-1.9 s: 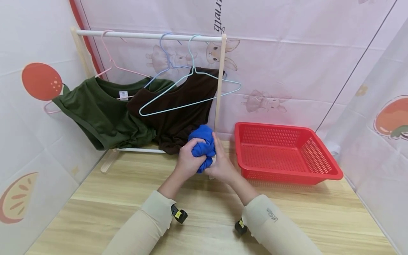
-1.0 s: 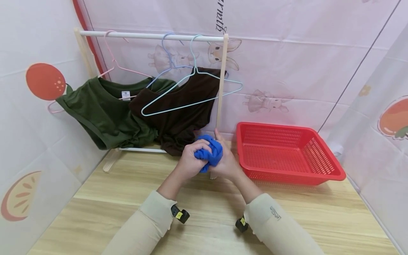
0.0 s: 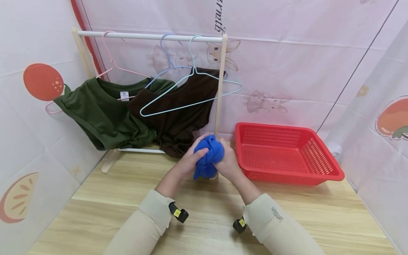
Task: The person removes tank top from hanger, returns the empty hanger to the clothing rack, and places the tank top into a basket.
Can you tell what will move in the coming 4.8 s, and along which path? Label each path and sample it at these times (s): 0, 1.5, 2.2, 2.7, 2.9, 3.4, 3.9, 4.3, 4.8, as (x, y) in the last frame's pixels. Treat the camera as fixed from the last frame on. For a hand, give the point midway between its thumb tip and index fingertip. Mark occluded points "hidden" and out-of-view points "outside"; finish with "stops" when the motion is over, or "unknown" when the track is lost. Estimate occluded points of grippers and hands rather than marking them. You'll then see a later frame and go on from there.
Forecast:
blue tank top: (208, 154) (207, 153) (214, 149) (221, 148) (225, 146) (241, 137) (256, 135) (257, 139) (254, 144)
left hand: (205, 141) (203, 145) (210, 148) (217, 146) (220, 142) (234, 132) (248, 133) (251, 145) (249, 147)
right hand: (207, 149) (210, 142) (216, 135) (219, 137) (225, 134) (240, 128) (252, 127) (254, 130) (251, 134)

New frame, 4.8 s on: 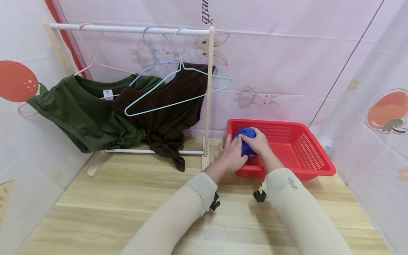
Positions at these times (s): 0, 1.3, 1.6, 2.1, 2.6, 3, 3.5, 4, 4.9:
left hand: (241, 145) (241, 153) (240, 154) (241, 152) (241, 148) (239, 141) (232, 138) (217, 133) (185, 115)
right hand: (243, 131) (234, 142) (237, 142) (236, 141) (237, 132) (241, 131) (238, 127) (223, 117) (204, 106)

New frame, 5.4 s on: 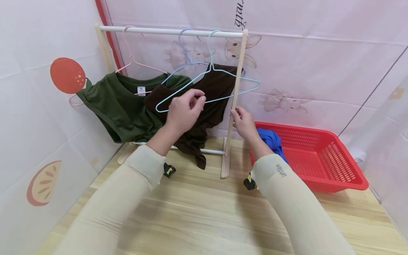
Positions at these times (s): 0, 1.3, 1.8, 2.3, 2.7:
left hand: (201, 96) (185, 61) (186, 65) stops

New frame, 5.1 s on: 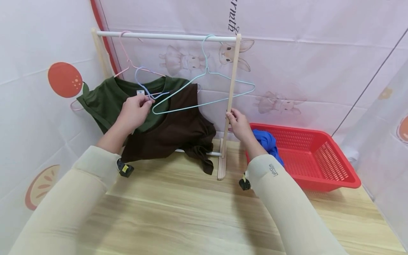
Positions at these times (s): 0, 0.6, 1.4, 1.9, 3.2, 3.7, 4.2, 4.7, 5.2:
brown tank top: (173, 132) (169, 138) (173, 144) (180, 141) (192, 144) (196, 141) (199, 140) (200, 138) (203, 137)
periwinkle blue hanger: (155, 100) (146, 115) (161, 132) (168, 129) (186, 128) (189, 127) (189, 126) (189, 124) (189, 122)
left hand: (150, 102) (143, 116) (156, 134) (163, 131) (182, 128) (184, 128) (182, 128) (182, 127) (180, 123)
right hand: (223, 111) (224, 111) (223, 111) (224, 111) (200, 128) (212, 125) (219, 122) (228, 119) (232, 117)

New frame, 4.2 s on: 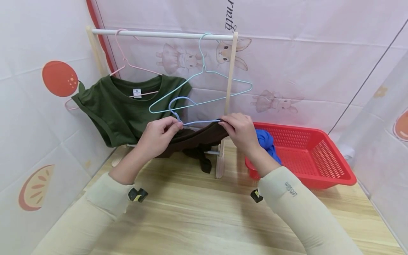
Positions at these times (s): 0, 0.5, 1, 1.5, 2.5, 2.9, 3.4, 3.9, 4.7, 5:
periwinkle blue hanger: (186, 125) (186, 123) (186, 121) (187, 121) (185, 119) (184, 118) (183, 119) (184, 118) (194, 115) (195, 114)
left hand: (179, 127) (179, 126) (177, 122) (178, 124) (176, 120) (176, 118) (176, 119) (176, 120) (181, 115) (183, 113)
right hand: (216, 121) (225, 118) (230, 116) (231, 117) (238, 115) (238, 116) (238, 116) (235, 118) (220, 124) (216, 126)

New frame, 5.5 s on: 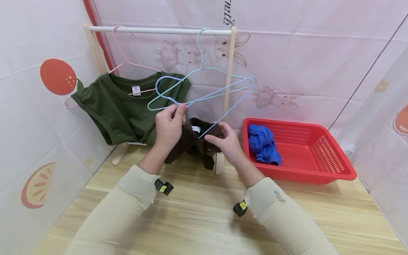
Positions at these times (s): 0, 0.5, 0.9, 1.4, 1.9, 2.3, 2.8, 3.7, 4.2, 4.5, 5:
brown tank top: (193, 142) (191, 143) (191, 144) (190, 144) (190, 144) (189, 147) (190, 149) (190, 154) stops
periwinkle blue hanger: (197, 109) (199, 108) (200, 108) (200, 107) (201, 107) (202, 108) (200, 105) (187, 95) (174, 91) (156, 92) (133, 86)
left hand: (184, 108) (186, 106) (188, 107) (186, 107) (186, 108) (187, 108) (187, 104) (173, 94) (160, 89) (141, 86) (116, 77)
right hand: (206, 130) (198, 136) (195, 140) (197, 144) (201, 143) (202, 143) (200, 146) (197, 153) stops

